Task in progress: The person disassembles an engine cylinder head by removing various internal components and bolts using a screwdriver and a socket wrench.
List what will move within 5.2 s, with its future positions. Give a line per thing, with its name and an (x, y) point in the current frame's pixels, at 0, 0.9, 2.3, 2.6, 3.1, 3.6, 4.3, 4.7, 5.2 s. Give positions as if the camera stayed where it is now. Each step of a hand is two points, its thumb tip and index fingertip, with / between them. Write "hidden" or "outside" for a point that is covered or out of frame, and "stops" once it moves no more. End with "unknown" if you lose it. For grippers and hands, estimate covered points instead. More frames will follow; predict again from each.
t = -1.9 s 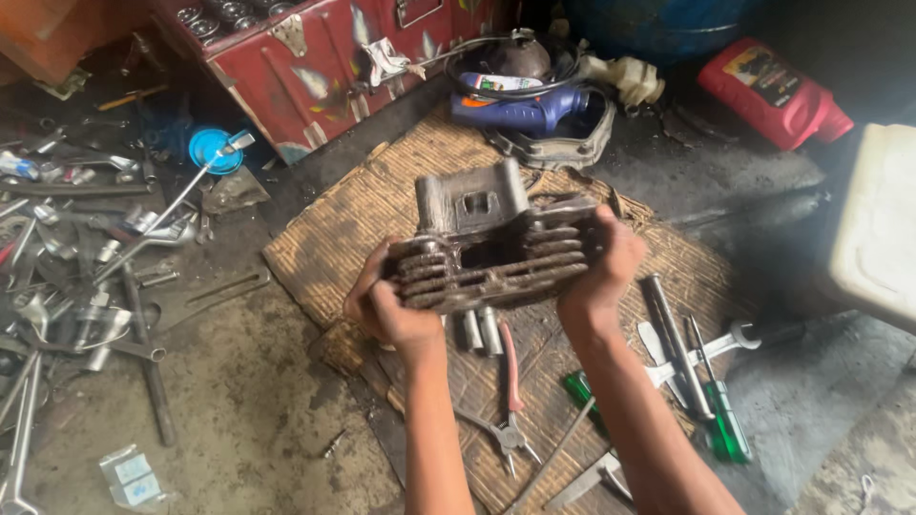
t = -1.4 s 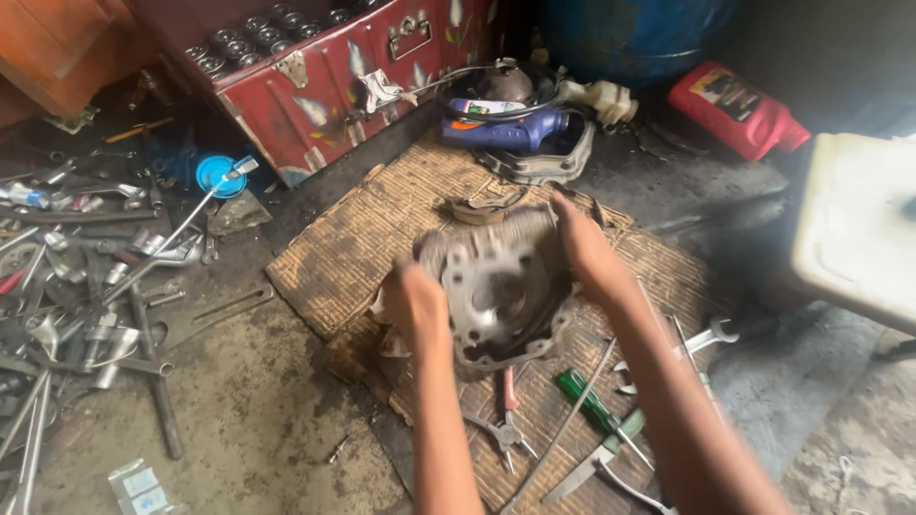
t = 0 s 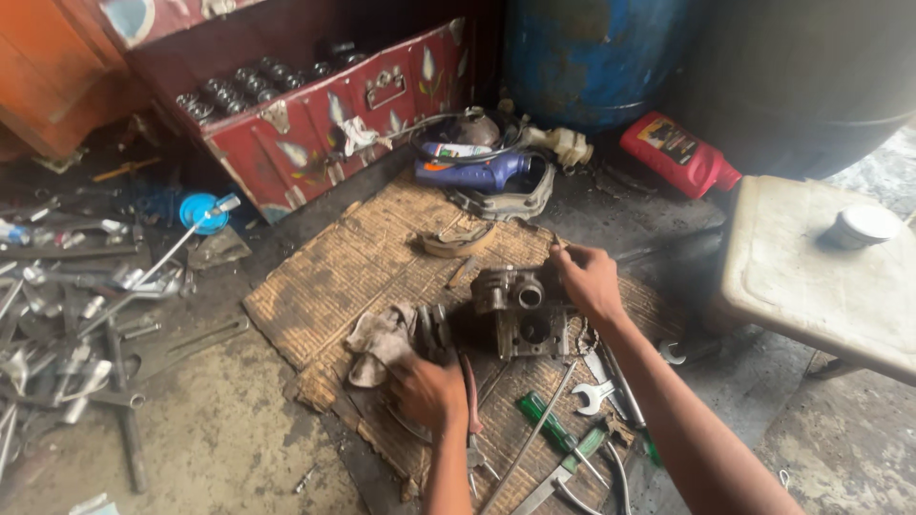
engine cylinder head: (524, 312) (521, 300) (523, 288) (521, 289) (526, 279) (536, 297) (542, 290) (529, 290) (527, 297)
silver tubular socket wrench: (444, 335) (436, 307) (449, 226) (441, 231) (439, 220) (451, 211) (455, 204) (441, 197) (437, 191)
green-handled screwdriver: (648, 448) (648, 448) (648, 448) (648, 448) (648, 448) (634, 373) (579, 264) hidden hidden
left hand: (447, 367)/(411, 361) (448, 336)/(446, 342) (484, 246)/(473, 231) (478, 245)/(468, 230) (472, 230)/(461, 219) (478, 220)/(465, 225) (481, 218)/(468, 218) (477, 218)/(459, 216) (476, 213)/(459, 212)
right hand: (557, 247)/(558, 251) (554, 256)/(572, 258) (562, 245)/(560, 251) (561, 243)/(558, 253) (665, 344)/(664, 348) (629, 383)/(657, 376) (582, 290)/(592, 290) (544, 249)/(550, 253) (532, 256)/(541, 256)

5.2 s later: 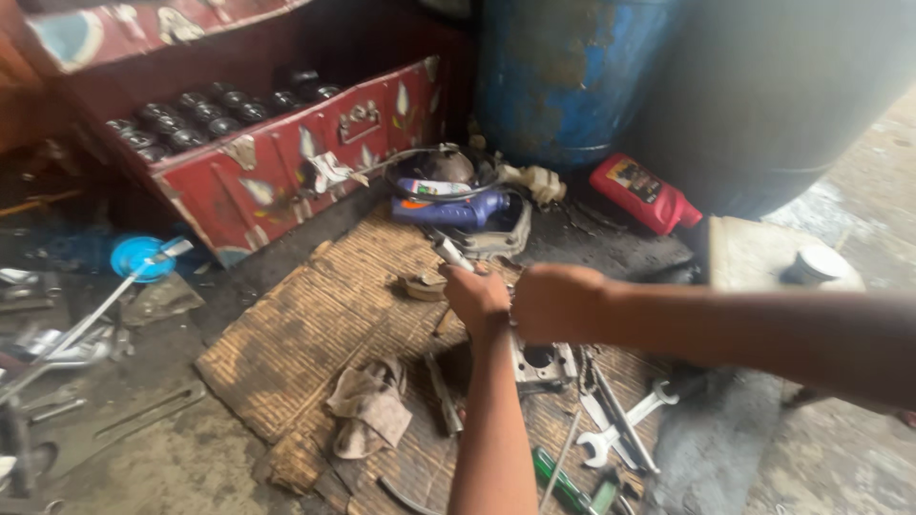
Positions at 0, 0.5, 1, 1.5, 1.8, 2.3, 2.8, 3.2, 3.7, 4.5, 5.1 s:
engine cylinder head: (541, 360) (546, 349) (545, 350) (542, 351) (546, 365) (553, 367) (548, 351) (555, 350) (569, 358) (577, 350) (578, 344)
silver tubular socket wrench: (457, 257) (462, 258) (460, 258) (462, 273) (461, 285) (469, 285) (474, 297) (517, 298) (563, 312) (558, 307) (558, 295)
green-handled screwdriver: hidden hidden (561, 320) (644, 355) (664, 433) (694, 441) stops
left hand: (482, 272)/(463, 271) (487, 273)/(467, 275) (489, 279)/(473, 276) (487, 290)/(475, 285) (486, 285)/(473, 289) (491, 280)/(477, 276) (489, 289)/(473, 277) (539, 302)/(536, 286) (563, 313)/(559, 297) (575, 308)/(559, 287) (567, 304)/(559, 279)
right hand: (554, 322)/(564, 322) (560, 307)/(571, 295) (572, 327)/(578, 322) (658, 373)/(646, 361) (675, 458)/(660, 439) (576, 357)/(559, 326) (572, 339)/(559, 310) (572, 330)/(560, 302) (572, 327)/(561, 298) (574, 320)/(560, 297) (569, 318)/(557, 288)

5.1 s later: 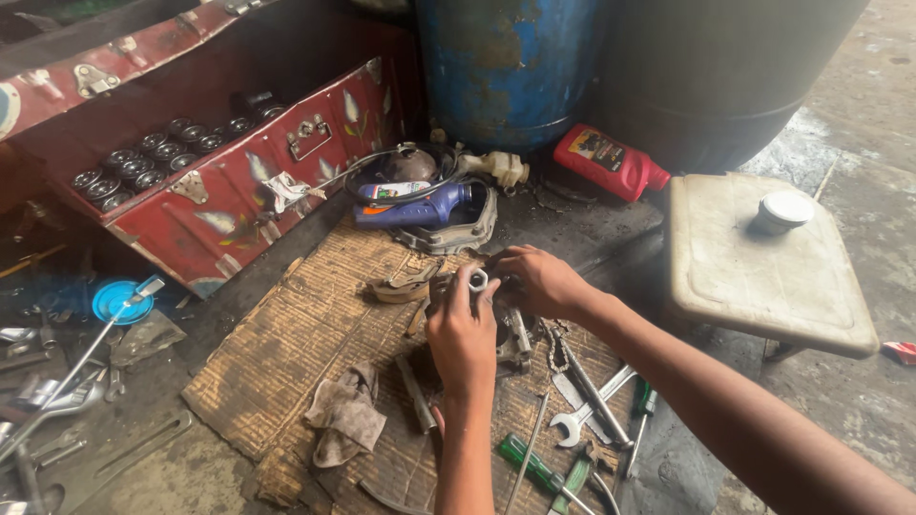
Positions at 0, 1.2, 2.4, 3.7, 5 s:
engine cylinder head: (510, 326) (492, 332) (492, 333) (497, 324) (507, 319)
thin metal rod: (527, 452) (527, 452) (527, 452) (495, 351) (479, 311)
thick steel bar handle: (595, 396) (598, 393) (511, 267) (612, 433) (612, 433)
left hand: (489, 289)/(476, 266) (491, 297)/(476, 265) (491, 316)/(472, 271) (477, 304)/(468, 273) (490, 321)/(479, 285)
right hand: (504, 301)/(489, 273) (605, 407)/(611, 405) (554, 313)/(580, 322) (497, 357)/(499, 386) (487, 316)/(484, 307)

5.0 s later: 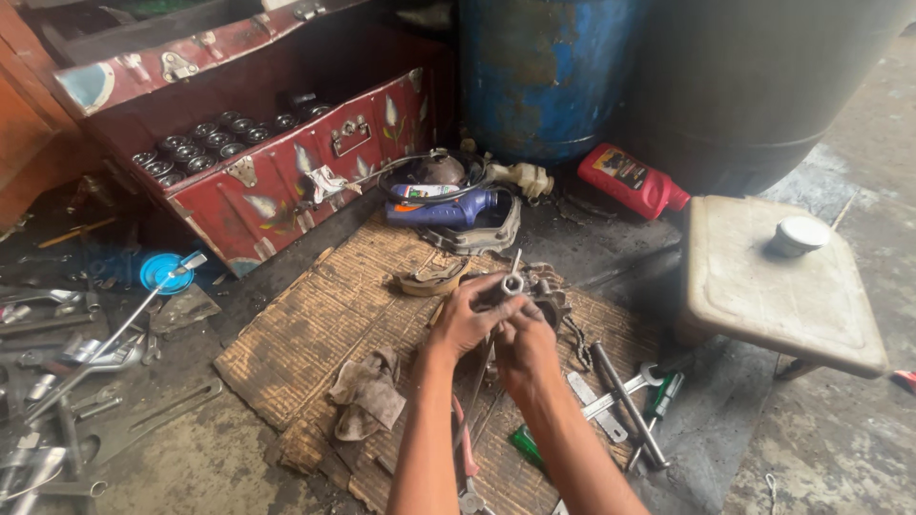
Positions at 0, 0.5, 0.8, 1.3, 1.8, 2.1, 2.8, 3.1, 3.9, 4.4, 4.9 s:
engine cylinder head: (532, 308) (528, 308) (522, 322) (517, 335) (520, 341) (516, 339) (517, 338) (510, 340) (514, 343) (512, 319) (508, 321)
silver tubular socket wrench: (510, 286) (508, 271) (509, 272) (512, 302) (518, 325) (513, 323) (485, 293) (480, 297) (483, 301) (510, 295) hidden
thin metal rod: (507, 298) (506, 297) (524, 286) (548, 253) (476, 180) (642, 319) (603, 412) stops
left hand: (517, 307)/(506, 276) (515, 277)/(508, 274) (537, 279)/(522, 281) (507, 321)/(513, 276) (530, 332)/(518, 292) (522, 323)/(517, 299) (505, 312)/(475, 267) (483, 296)/(469, 270) (508, 303)/(475, 276) (504, 288)/(476, 273) (497, 286)/(476, 273)
right hand: (512, 305)/(510, 297) (504, 336)/(492, 352) (560, 330)/(552, 324) (579, 213)/(571, 210) (495, 111)/(497, 112) (618, 372)/(629, 383) (501, 288)/(510, 294) (491, 298)/(502, 294) (507, 311)/(511, 302) (495, 268)/(496, 296) (497, 252)/(496, 285)

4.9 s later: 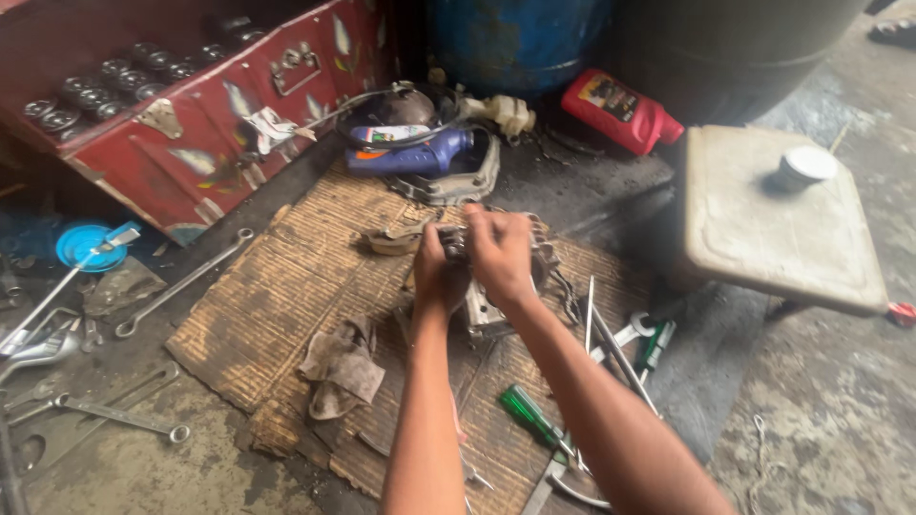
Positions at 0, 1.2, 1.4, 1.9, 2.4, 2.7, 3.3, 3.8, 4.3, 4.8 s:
engine cylinder head: (490, 283) (496, 293) (501, 295) (501, 307) (505, 305) (502, 303) (504, 298) (504, 303) (502, 293) (502, 296)
silver tubular socket wrench: hidden (547, 298) (598, 286) (564, 420) (523, 443) stops
green-handled screwdriver: (653, 353) (653, 353) (653, 353) (653, 353) (653, 353) (653, 353) (653, 353) (670, 355) (714, 245) (624, 244)
green-handled screwdriver: (534, 418) (534, 418) (534, 418) (534, 418) (534, 418) (534, 418) (582, 358) (525, 424) stops
left hand: (475, 244)/(451, 230) (460, 280)/(446, 240) (468, 285)/(453, 246) (466, 307)/(448, 251) (472, 304)/(461, 254) (469, 302)/(459, 255) (469, 294)/(459, 249) (469, 297)/(458, 249) (463, 293)/(432, 243) (468, 289)/(454, 242)
right hand: (474, 206)/(475, 245) (658, 167)/(669, 259) (691, 232)/(694, 279) (519, 345)/(532, 381) (530, 351)/(530, 353) (533, 395)/(541, 399) (585, 333)/(572, 341) (652, 358)/(685, 352) (661, 261)/(667, 247) (586, 259)/(632, 188)

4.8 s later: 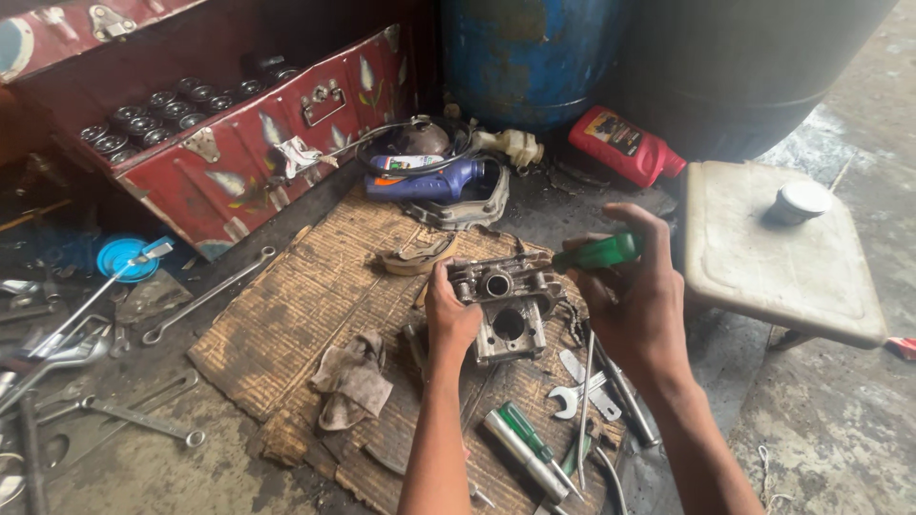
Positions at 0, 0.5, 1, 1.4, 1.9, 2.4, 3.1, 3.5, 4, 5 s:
engine cylinder head: (504, 309) (501, 307) (492, 311) (498, 309) (490, 303) (500, 308) (490, 316) (491, 326) (487, 313) (509, 305)
green-handled screwdriver: (597, 253) (542, 272) (499, 269) (486, 256) (477, 250) (479, 232) (475, 263) (490, 293) (494, 262) (714, 313)
left hand: (472, 302)/(460, 258) (472, 302)/(463, 259) (469, 302)/(458, 257) (476, 299)/(457, 258) (501, 274)/(468, 253) (494, 281)/(470, 252) (492, 287)/(476, 261) (488, 317)/(482, 277) (493, 289)/(459, 260) (487, 294)/(492, 253)
right hand: (574, 270)/(611, 208) (531, 282)/(557, 253) (503, 280)/(513, 260) (495, 270)/(494, 251) (490, 265)/(485, 287) (492, 215)/(496, 230) (499, 263)/(501, 273) (483, 298)/(488, 295) (492, 256)/(505, 236) (734, 294)/(727, 341)

